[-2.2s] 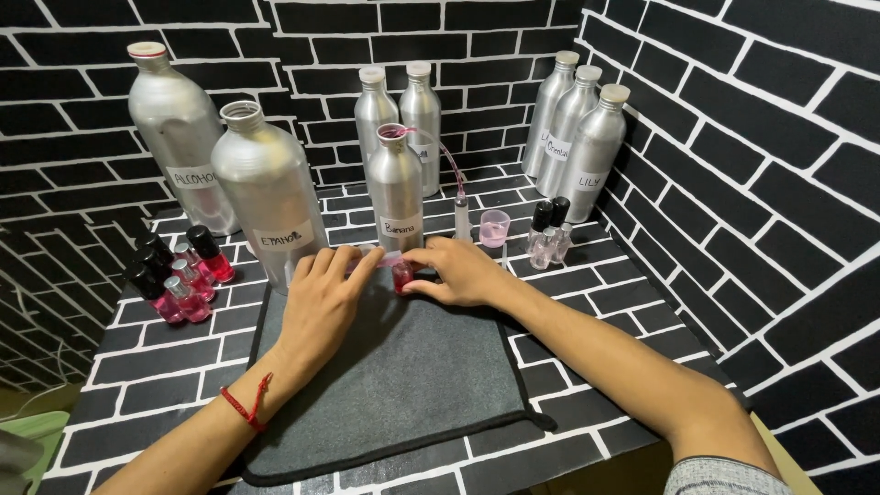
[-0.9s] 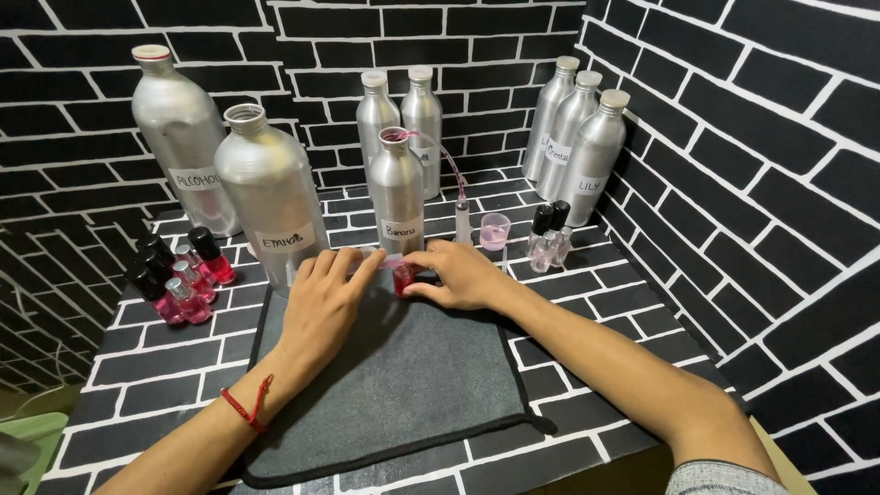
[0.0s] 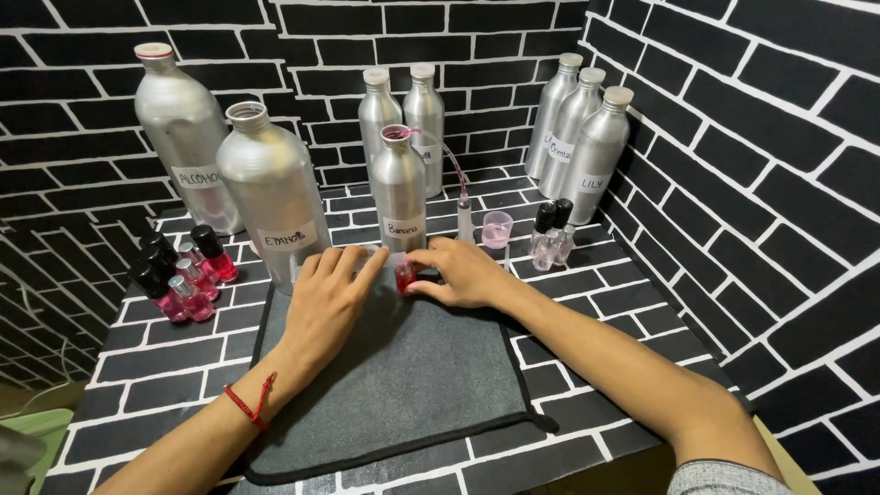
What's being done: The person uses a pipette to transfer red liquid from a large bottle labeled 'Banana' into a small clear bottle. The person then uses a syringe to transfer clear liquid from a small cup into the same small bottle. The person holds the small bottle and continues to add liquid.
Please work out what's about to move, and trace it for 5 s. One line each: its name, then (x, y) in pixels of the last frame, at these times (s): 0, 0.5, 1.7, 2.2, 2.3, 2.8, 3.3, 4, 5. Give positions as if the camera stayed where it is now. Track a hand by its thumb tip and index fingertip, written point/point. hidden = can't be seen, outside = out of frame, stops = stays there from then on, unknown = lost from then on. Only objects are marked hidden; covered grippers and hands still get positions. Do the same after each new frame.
clear plastic graduated cylinder: (388, 258) (389, 259) (370, 253) stops

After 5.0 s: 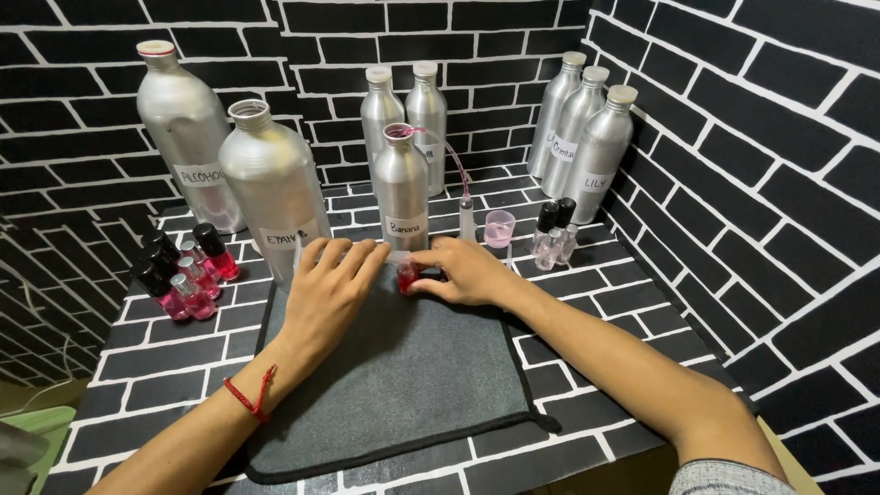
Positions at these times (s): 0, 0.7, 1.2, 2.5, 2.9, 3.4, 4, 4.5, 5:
clear plastic graduated cylinder: (377, 252) (376, 252) (376, 249) (388, 251) (363, 248) (356, 248) stops
left hand: (364, 265)/(383, 249) (364, 268)/(386, 241) (367, 267)/(388, 244) (366, 259)/(385, 236) (373, 257)/(373, 233) stops
right hand: (410, 292)/(410, 272) (411, 291)/(405, 269) (414, 290)/(406, 269) (415, 291)/(406, 264) (409, 295)/(401, 260) (408, 272)/(406, 246) (443, 213)/(467, 194) (449, 213)/(469, 221) (460, 204)/(480, 201)

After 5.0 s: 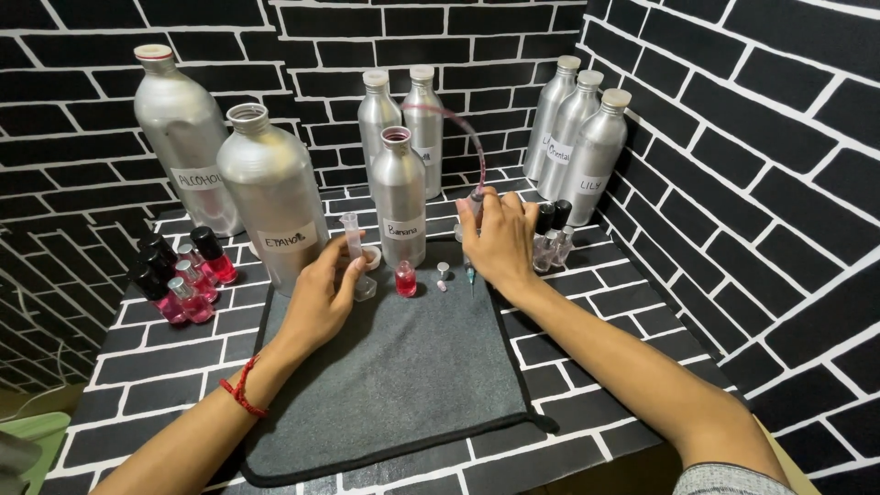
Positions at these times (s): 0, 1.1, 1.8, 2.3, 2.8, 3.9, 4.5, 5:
syringe with flexible tube: (476, 212) (475, 209) (474, 210) (471, 214) (450, 224) (441, 217) stops
left hand: (360, 263)/(366, 232) (352, 263)/(352, 241) (353, 263)/(351, 242) (358, 265)/(358, 240) (358, 255)/(362, 229) (360, 265)/(363, 237) stops
right hand: (458, 206)/(478, 202) (464, 215)/(473, 209) (466, 216)/(473, 209) (464, 220)/(470, 213) (450, 228)/(451, 220) (458, 228)/(433, 203) (465, 218)/(440, 201) (453, 224)/(431, 204)

